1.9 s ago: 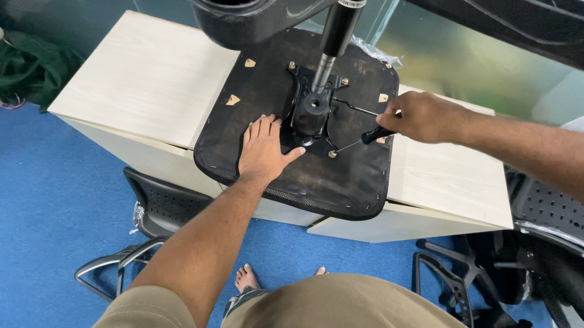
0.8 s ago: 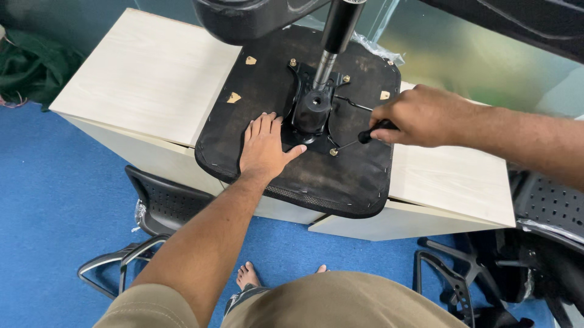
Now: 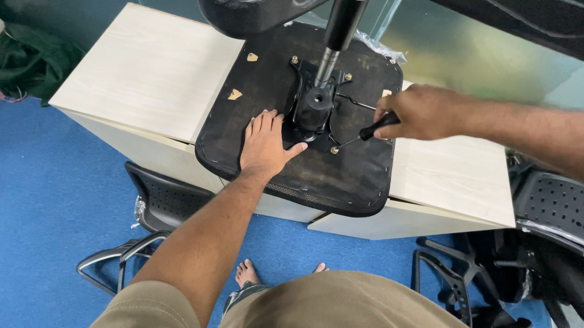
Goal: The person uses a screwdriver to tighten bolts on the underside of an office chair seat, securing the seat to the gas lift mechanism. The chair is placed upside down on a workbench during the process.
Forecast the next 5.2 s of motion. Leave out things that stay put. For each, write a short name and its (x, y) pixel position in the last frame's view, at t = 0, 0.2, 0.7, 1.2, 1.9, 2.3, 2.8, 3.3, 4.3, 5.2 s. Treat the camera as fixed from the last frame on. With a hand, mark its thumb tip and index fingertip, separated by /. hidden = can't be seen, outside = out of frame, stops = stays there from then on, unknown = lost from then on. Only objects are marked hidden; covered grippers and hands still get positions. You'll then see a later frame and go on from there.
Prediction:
right hand: (379, 136)/(387, 124) (385, 135)/(391, 116) (382, 137)/(394, 127) (385, 141)/(391, 119) (390, 141)/(396, 121) (387, 130)/(396, 113) (385, 139)/(398, 127) (384, 136)/(386, 117) (382, 126)/(400, 118) (393, 131)/(392, 113)

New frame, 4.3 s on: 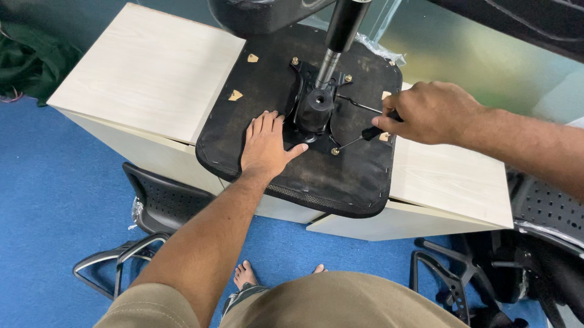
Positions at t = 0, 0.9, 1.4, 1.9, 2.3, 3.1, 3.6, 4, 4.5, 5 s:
right hand: (382, 127)/(400, 120) (394, 133)/(392, 115) (385, 130)/(389, 110) (386, 131)/(383, 112) (380, 129)/(389, 116) (384, 131)/(385, 112) (378, 129)/(380, 107) (374, 117)/(390, 113) (382, 119)/(396, 116) (377, 122)/(390, 119)

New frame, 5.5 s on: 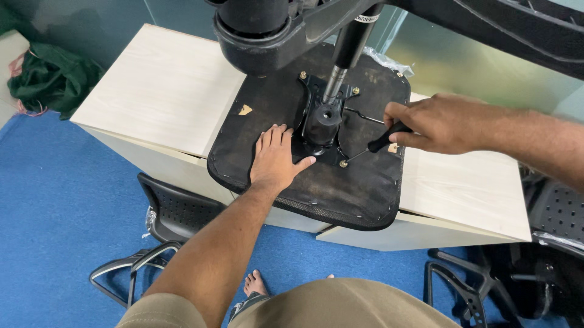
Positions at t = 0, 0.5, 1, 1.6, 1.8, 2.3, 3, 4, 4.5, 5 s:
right hand: (396, 141)/(399, 128) (394, 138)/(396, 120) (390, 140)/(387, 118) (389, 128)/(395, 111) (395, 136)/(399, 126) (393, 140)/(395, 124) (389, 141)/(395, 128) (381, 126)/(401, 128) (388, 127)/(404, 128) (391, 143)/(398, 131)

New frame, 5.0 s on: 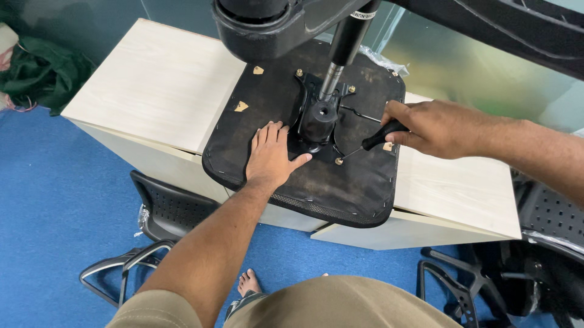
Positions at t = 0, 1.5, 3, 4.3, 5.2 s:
black-handled screwdriver: (370, 143) (369, 144) (334, 129) (363, 140) (366, 143)
left hand: (309, 156)/(284, 125) (357, 129)/(358, 119) (343, 107)/(335, 93) (386, 128)/(392, 115) (384, 123)/(397, 116)
right hand: (387, 142)/(394, 131) (384, 131)/(379, 126) (377, 223)/(373, 191) (376, 221)/(373, 188) (368, 224)/(373, 193)

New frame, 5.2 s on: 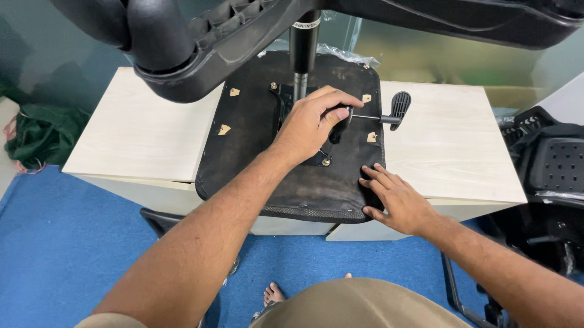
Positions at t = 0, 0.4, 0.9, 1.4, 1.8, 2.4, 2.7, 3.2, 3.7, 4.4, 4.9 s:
left hand: (347, 113)/(358, 104) (351, 105)/(358, 99) (343, 113)/(352, 100) (343, 111)/(354, 102) (340, 112)/(351, 98) (337, 105)/(345, 90) (343, 101)/(348, 91) (336, 112)/(342, 99) (337, 112)/(343, 99) stops
right hand: (365, 211)/(364, 180) (364, 212)/(361, 180) (365, 212)/(357, 175) (366, 214)/(358, 177) (365, 213)/(353, 174) (364, 212)/(349, 167) (362, 210)/(347, 166) (360, 210)/(346, 165) (354, 207)/(346, 166) stops

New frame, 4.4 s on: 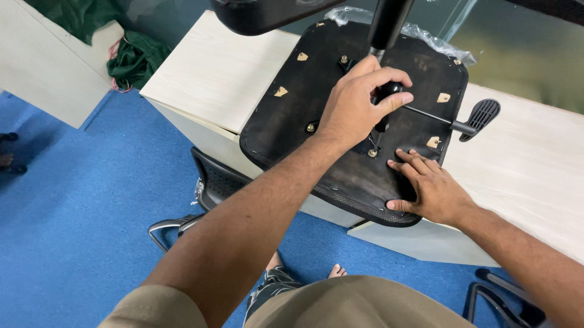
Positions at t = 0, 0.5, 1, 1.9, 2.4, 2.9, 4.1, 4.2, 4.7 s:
black-handled screwdriver: (381, 123) (384, 124) (397, 113) (400, 114) (405, 114) (397, 117) (390, 101) (395, 101) (396, 105)
left hand: (404, 102)/(404, 86) (406, 102)/(409, 87) (425, 109)/(439, 87) (433, 102)/(449, 86) (436, 101)/(450, 90) (421, 98)/(435, 89) (429, 80)/(416, 103) (429, 72)/(420, 103) (430, 108)/(419, 90)

